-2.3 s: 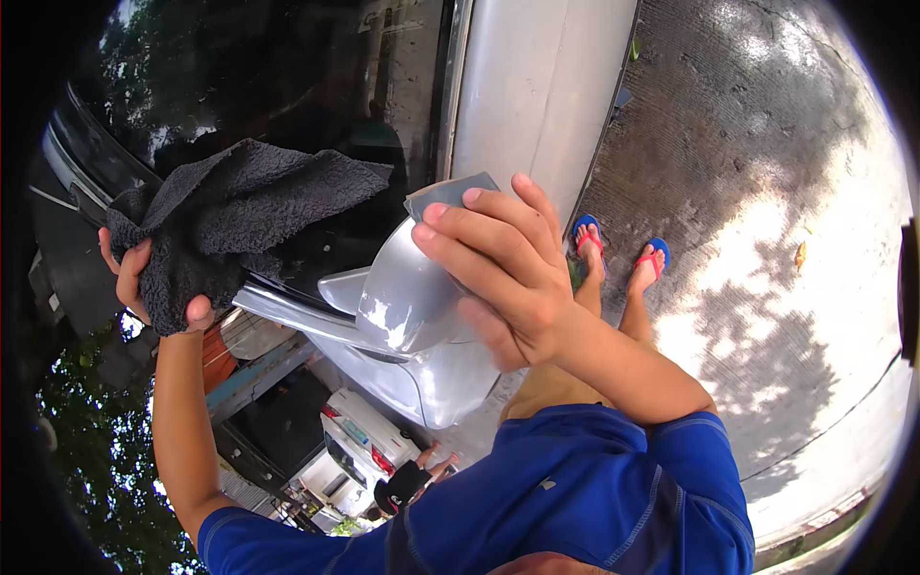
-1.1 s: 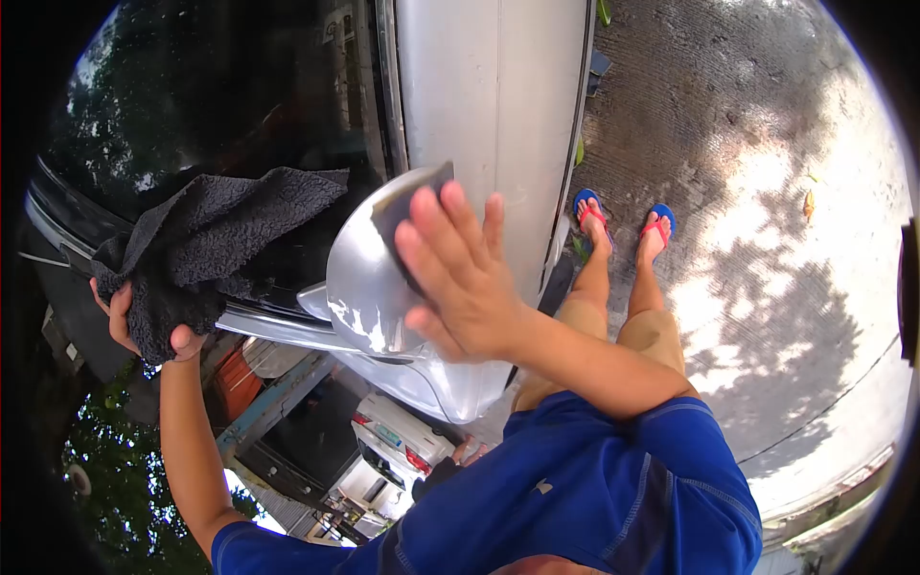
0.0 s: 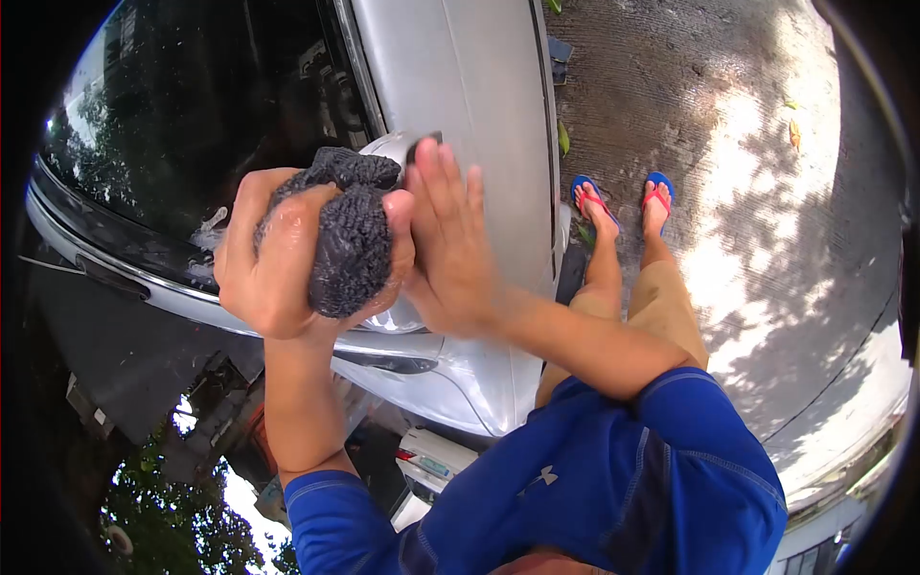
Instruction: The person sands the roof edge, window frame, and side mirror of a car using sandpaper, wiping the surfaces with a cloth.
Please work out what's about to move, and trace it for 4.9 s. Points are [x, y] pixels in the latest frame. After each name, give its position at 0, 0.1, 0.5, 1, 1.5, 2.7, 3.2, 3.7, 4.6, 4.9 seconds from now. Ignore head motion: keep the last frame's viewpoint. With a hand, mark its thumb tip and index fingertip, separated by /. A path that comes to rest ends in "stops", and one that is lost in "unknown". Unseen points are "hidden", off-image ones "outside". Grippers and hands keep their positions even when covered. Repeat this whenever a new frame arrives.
dark gray cloth: [345, 230] [303, 260] [50, 306] [242, 359] [390, 380] stops
dark sandpaper piece: [424, 148] [397, 170] [390, 230] [342, 288] [458, 151] [436, 275] [430, 270] [438, 281] [423, 232] [378, 292]
left hand: [379, 179]/[329, 178] [346, 199]/[294, 208] unknown
right hand: [390, 269]/[407, 168] [380, 274]/[390, 170] [389, 298]/[393, 203] [376, 321]/[336, 272] [462, 212]/[452, 120] [413, 333]/[437, 231] [432, 355]/[439, 266] [429, 342]/[447, 255] [408, 301]/[434, 205] [390, 340]/[386, 261]

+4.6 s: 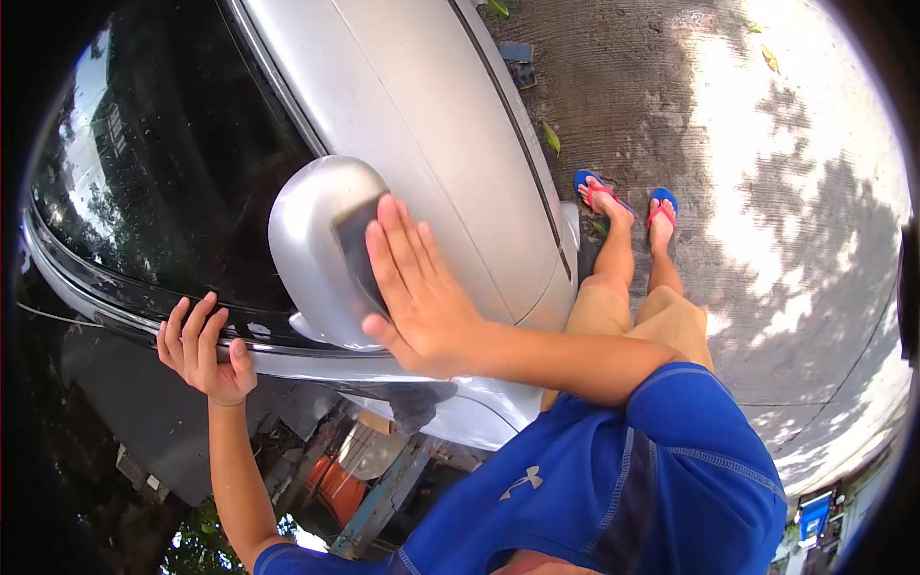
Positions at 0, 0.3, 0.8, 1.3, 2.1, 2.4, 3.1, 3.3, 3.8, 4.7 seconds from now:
dark sandpaper piece: [359, 241] [330, 307] [388, 144] [335, 156] [403, 56] [348, 135] [328, 151] [353, 136] [372, 139] [328, 145]
left hand: [235, 335]/[219, 311] [233, 339]/[218, 313] [335, 311]/[266, 223] [354, 273]/[267, 216] [352, 230]/[275, 198] [355, 214]/[284, 203] [375, 233]/[303, 234] [373, 226]/[303, 232] [374, 231]/[300, 234] [376, 237]/[301, 237]
right hand: [359, 311]/[366, 214] [353, 354]/[328, 275] [408, 167]/[383, 110] [367, 206]/[338, 152] [376, 74]/[372, 86] [319, 154]/[339, 156] [305, 170]/[323, 155] [326, 152]/[345, 146] [341, 156]/[361, 156] [301, 174]/[313, 164]

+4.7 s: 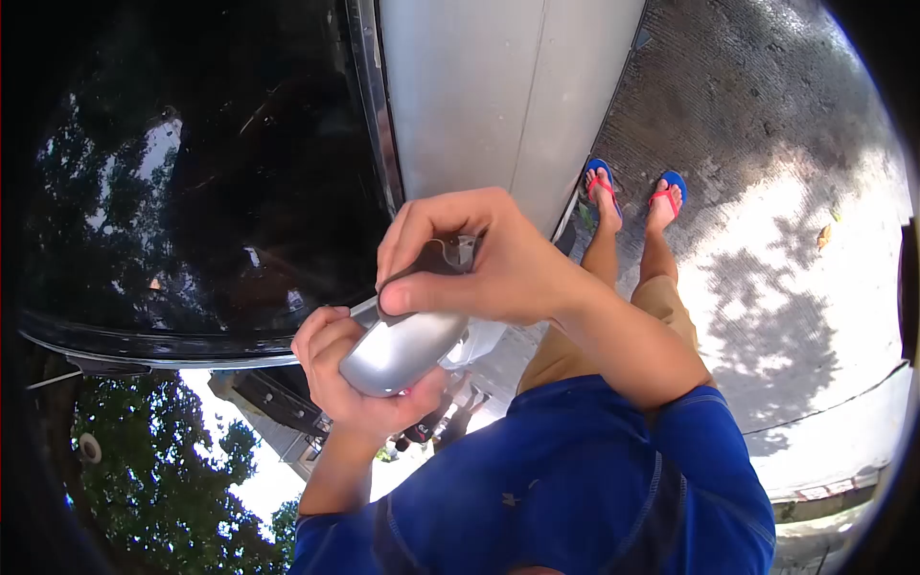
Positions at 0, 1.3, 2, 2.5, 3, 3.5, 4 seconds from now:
dark sandpaper piece: [434, 263] [501, 274] [488, 254] [560, 267] [489, 299] [427, 356] [397, 375]
left hand: [449, 374]/[358, 326] [452, 369]/[364, 324] [453, 373]/[359, 320] [435, 355]/[476, 286] [416, 390]/[347, 382] unknown
right hand: [392, 308]/[408, 291] [463, 288]/[483, 283] [437, 261]/[456, 260] [528, 260]/[535, 254] [427, 298]/[461, 302] [368, 351]/[403, 320] [362, 367]/[388, 355]

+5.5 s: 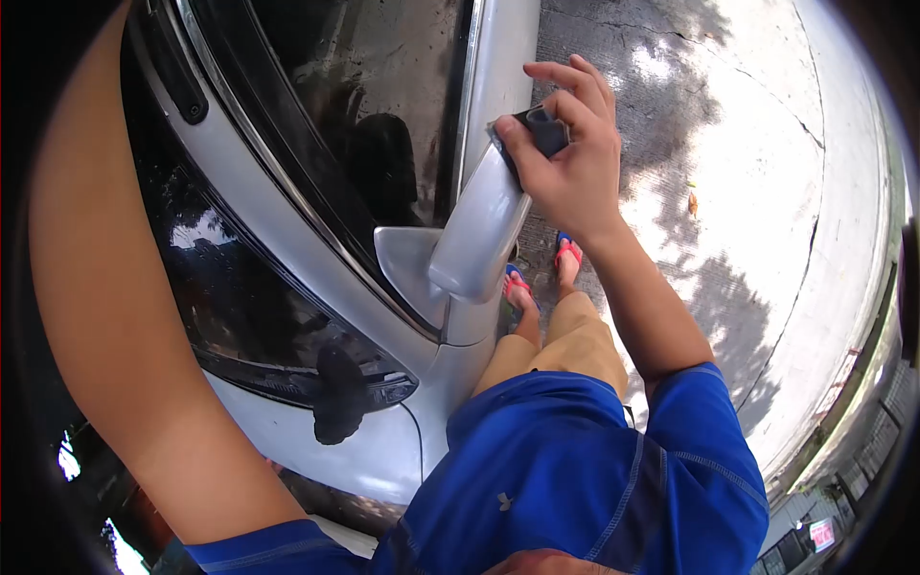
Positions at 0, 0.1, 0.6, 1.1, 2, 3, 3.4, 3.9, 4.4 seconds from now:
dark sandpaper piece: [536, 134] [498, 203] [496, 214] [556, 139] [522, 112] [525, 116] [527, 121] [551, 133] [539, 134]
right hand: [512, 122]/[541, 127] [474, 183]/[501, 180] [483, 205]/[504, 193] [534, 130]/[526, 135] [519, 124]/[519, 119] [518, 124]/[517, 125] [515, 117]/[517, 123] [544, 126]/[535, 113] [520, 183]/[532, 122]

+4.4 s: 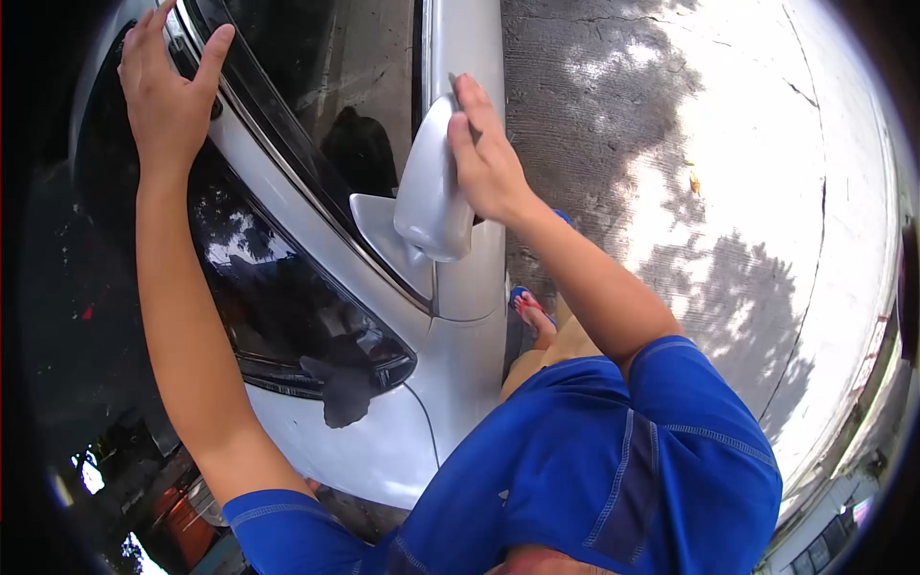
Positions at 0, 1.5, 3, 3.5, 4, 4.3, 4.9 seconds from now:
dark sandpaper piece: [460, 98] [572, 105] hidden [411, 222] [440, 248] [405, 220] [394, 209]
left hand: [225, 26]/outside [461, 209]/[475, 148] unknown
right hand: [447, 137]/[457, 93] [577, 114]/[559, 91] unknown

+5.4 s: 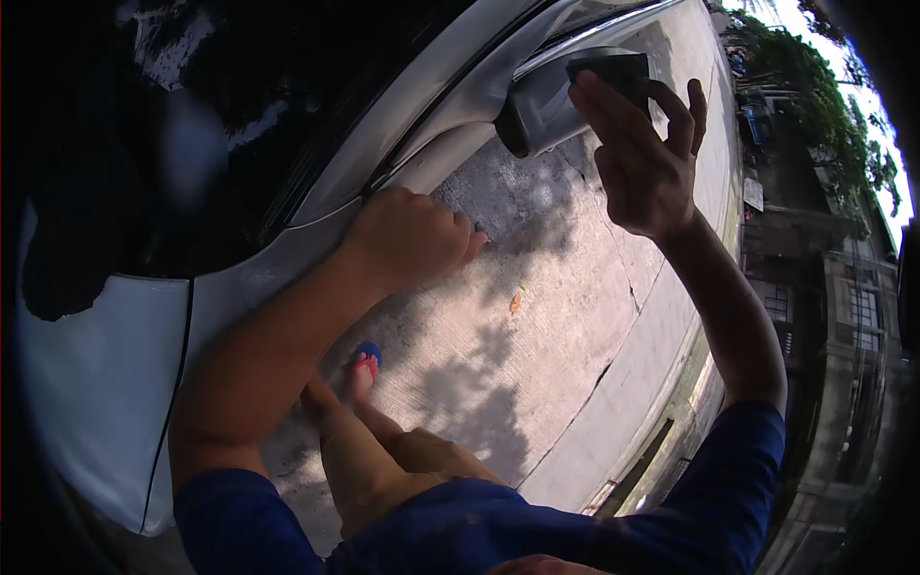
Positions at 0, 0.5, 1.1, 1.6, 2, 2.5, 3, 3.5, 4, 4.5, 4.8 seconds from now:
dark sandpaper piece: [611, 81] [552, 150] [547, 245] [534, 156] [566, 140] [553, 154] [569, 146] [525, 112] [642, 89] [557, 84] [628, 78]
left hand: [478, 241]/[433, 243] [476, 240]/[437, 239] [483, 235]/[476, 211] [381, 274]/[415, 239] unknown
right hand: [603, 144]/[570, 110] [544, 217]/[527, 169] [581, 245]/[576, 197] [538, 175]/[583, 142] [557, 168]/[612, 154] [528, 165]/[576, 157] [538, 166]/[572, 146] [475, 155]/[541, 108] [578, 115]/[613, 75] [512, 138]/[533, 84] [567, 114]/[595, 65]

